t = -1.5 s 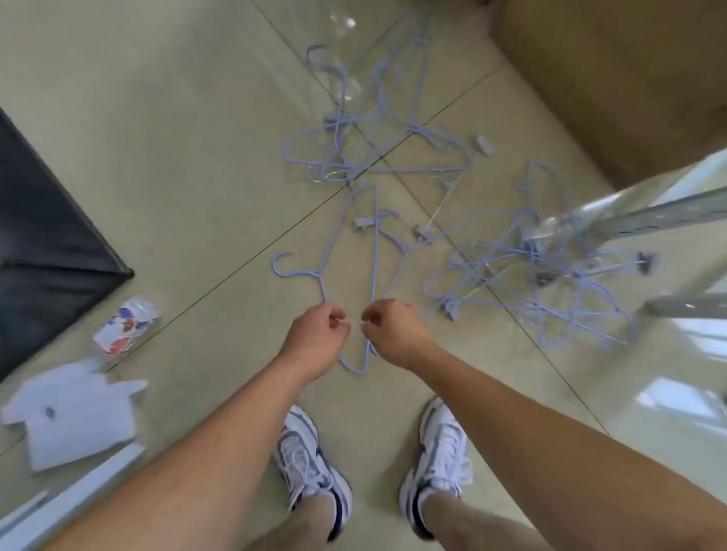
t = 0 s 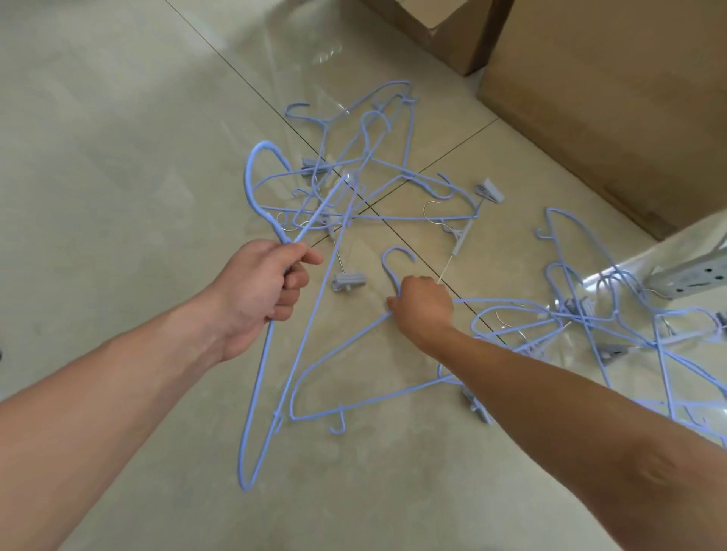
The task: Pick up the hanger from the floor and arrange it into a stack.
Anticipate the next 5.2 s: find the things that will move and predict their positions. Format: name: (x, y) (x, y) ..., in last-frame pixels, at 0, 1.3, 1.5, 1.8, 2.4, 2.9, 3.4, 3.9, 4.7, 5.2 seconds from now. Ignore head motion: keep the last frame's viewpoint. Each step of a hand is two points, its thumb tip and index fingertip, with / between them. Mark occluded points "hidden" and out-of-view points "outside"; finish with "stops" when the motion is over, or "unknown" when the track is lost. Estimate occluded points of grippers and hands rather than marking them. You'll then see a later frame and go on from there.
stack of blue plastic hangers: (290, 307) (511, 325) (524, 322) (530, 304) (517, 261) (539, 328) (511, 341) (516, 343) (502, 332) (488, 349)
blue plastic hanger: (613, 307) (613, 307) (604, 324) (666, 320) (606, 317) hidden hidden hidden hidden hidden
blue plastic hanger: (613, 347) (613, 347) (613, 347) (613, 347) (613, 347) (613, 347) (606, 358) (632, 349) hidden hidden
blue plastic hanger: (562, 352) (562, 352) (562, 352) (562, 352) (562, 352) (562, 352) (562, 352) (562, 352) (562, 352) (578, 357)
left hand: (302, 247)/(319, 261) (527, 273)/(537, 286) (532, 279)/(544, 289) (533, 248)/(547, 257) (560, 197)/(566, 214) (588, 277)/(593, 282) (549, 265)/(549, 270) (553, 271)/(551, 278) (535, 269)/(533, 276) (517, 283)/(514, 291)
right hand: (399, 294)/(408, 295) (691, 361)/(688, 375) (647, 368)/(664, 381) (691, 346)/(687, 374) outside (636, 238)/(631, 217) (541, 310)/(534, 332) (584, 325)/(578, 343) (490, 343)/(488, 374) (544, 320)/(544, 324)

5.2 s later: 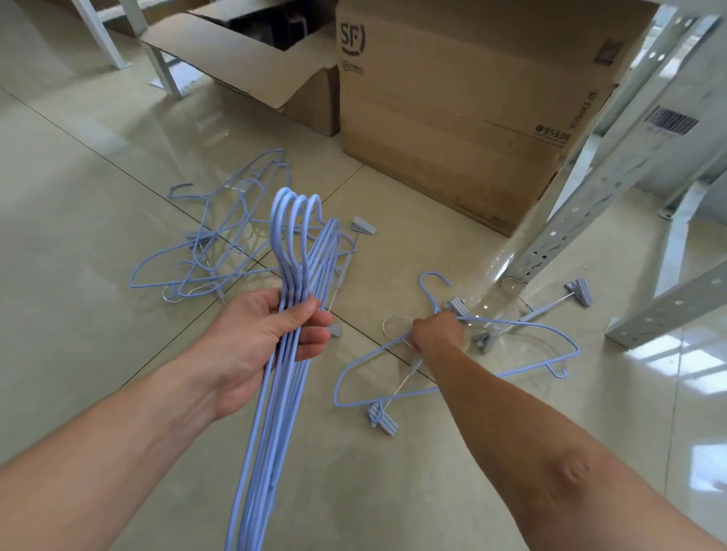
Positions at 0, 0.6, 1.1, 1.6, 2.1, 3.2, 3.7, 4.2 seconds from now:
stack of blue plastic hangers: (284, 364) (248, 356) (134, 379) outside (45, 319) (57, 296) (88, 271) (84, 270)
blue plastic hanger: (452, 350) (408, 372) hidden hidden hidden hidden hidden hidden
blue plastic hanger: (235, 210) (235, 210) (235, 210) (235, 210) (220, 200) (251, 209) (169, 180) (137, 261)
left hand: (316, 301)/(323, 309) (282, 288)/(292, 295) (151, 306)/(166, 309) (20, 298)/(35, 292) (50, 254)/(62, 255) (54, 233)/(69, 235) (65, 196)/(81, 195) (60, 195)/(77, 201)
right hand: (420, 325)/(424, 328) (400, 339)/(394, 359) (165, 331)/(150, 349) (190, 260)/(194, 270) (200, 240)/(202, 250) (295, 256)/(306, 262) (192, 275)/(196, 286) (164, 346)/(160, 352)

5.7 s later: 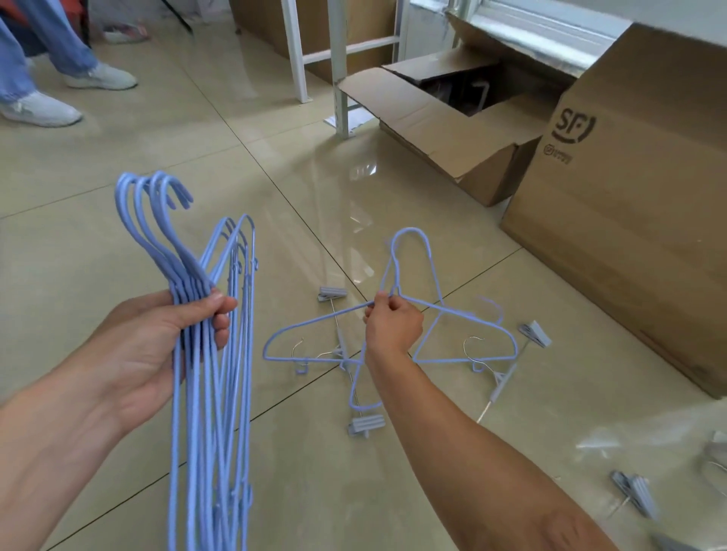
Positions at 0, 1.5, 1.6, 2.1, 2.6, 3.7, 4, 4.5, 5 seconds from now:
stack of blue plastic hangers: (210, 358) (188, 409) (190, 407) (182, 415) (186, 420) (208, 403) (215, 409) (277, 383) (316, 386)
blue plastic hanger: (392, 324) (410, 365) (411, 366) (407, 353) (435, 335) (482, 309) (486, 313) (372, 324) hidden
left hand: (222, 297)/(227, 293) (208, 325)/(214, 321) (209, 325)/(215, 321) (202, 329)/(209, 325) (211, 332)/(218, 333) (235, 315)/(240, 310) (243, 322)/(247, 319) (300, 310)/(303, 305) (331, 318)/(332, 309)
right hand: (382, 294)/(372, 314) (398, 359)/(396, 363) (395, 350)/(390, 351) (382, 319)/(384, 317) (383, 310)/(379, 309) (453, 294)/(451, 293) (456, 285)/(455, 285) (363, 304)/(355, 294) (337, 332)/(323, 340)

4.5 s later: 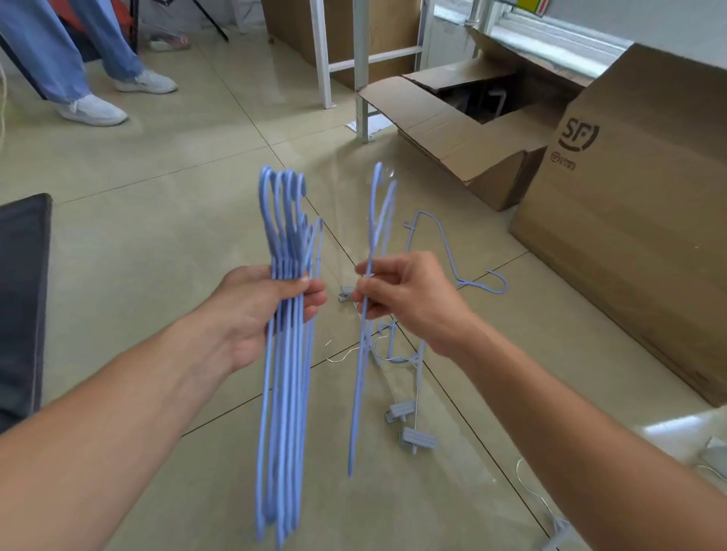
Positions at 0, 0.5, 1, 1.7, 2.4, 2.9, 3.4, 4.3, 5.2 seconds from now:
stack of blue plastic hangers: (286, 347) (320, 354) (309, 345) (297, 347) (285, 349) (290, 344) (303, 349) (293, 357) (269, 353)
blue plastic hanger: (434, 278) (434, 278) (434, 278) (434, 278) (425, 273) (435, 261) (312, 335) hidden hidden
metal hanger with grey clips: (419, 369) (419, 369) (419, 369) (453, 370) (461, 387) stops
left hand: (310, 286)/(312, 282) (337, 296)/(338, 290) (331, 296)/(332, 294) (319, 300)/(321, 294) (314, 306)/(316, 305) (311, 279)/(315, 279) (319, 277)/(330, 282) (331, 308)/(327, 292) (296, 301)/(297, 300)
right hand: (365, 285)/(359, 277) (341, 309)/(329, 315) (433, 326)/(442, 329) (471, 353)/(479, 361) (429, 304)/(433, 314) (427, 305)/(422, 301) (317, 441)/(318, 430) (302, 431)/(297, 425) (346, 252)/(322, 238)

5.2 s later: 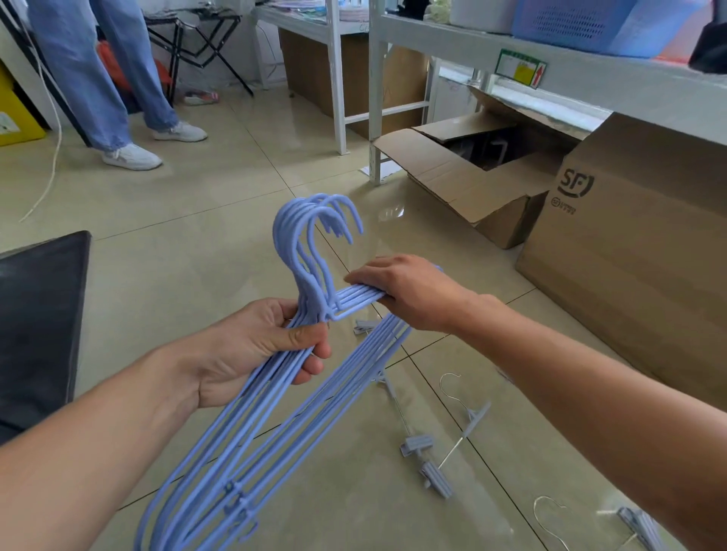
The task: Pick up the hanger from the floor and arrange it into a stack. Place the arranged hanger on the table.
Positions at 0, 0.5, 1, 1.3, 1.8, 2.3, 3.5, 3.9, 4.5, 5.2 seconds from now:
stack of blue plastic hangers: (301, 381) (310, 362) (319, 325) (345, 252) hidden hidden hidden hidden hidden hidden
left hand: (330, 334)/(330, 333) (303, 373)/(298, 301) (279, 308)/(310, 265) (295, 254)/(323, 240) outside unknown
right hand: (368, 290)/(347, 276) (380, 294)/(379, 296) (398, 288)/(390, 296) (428, 252)/(418, 254) outside unknown

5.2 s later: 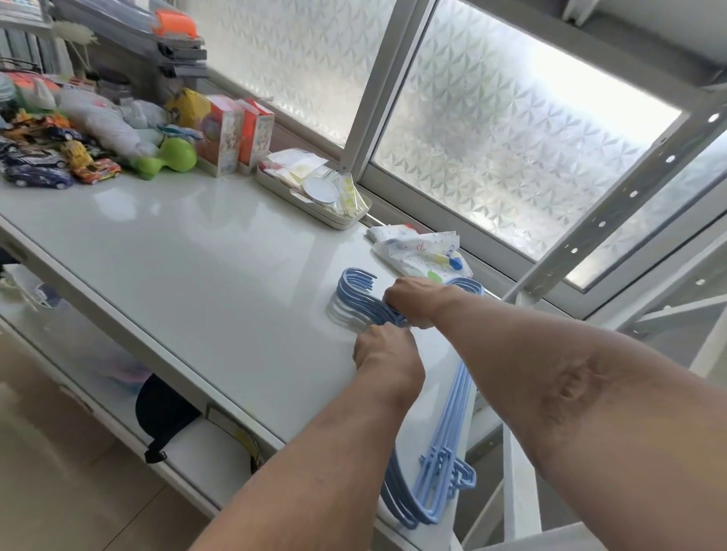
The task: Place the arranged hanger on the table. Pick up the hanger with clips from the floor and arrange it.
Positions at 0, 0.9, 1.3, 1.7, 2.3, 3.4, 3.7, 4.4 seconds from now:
stack of blue plastic hangers: (426, 381) (345, 473) hidden hidden hidden hidden hidden hidden
left hand: (396, 358)/(395, 343) outside outside outside outside outside outside outside
right hand: (416, 306)/(406, 311) outside outside outside outside outside outside outside

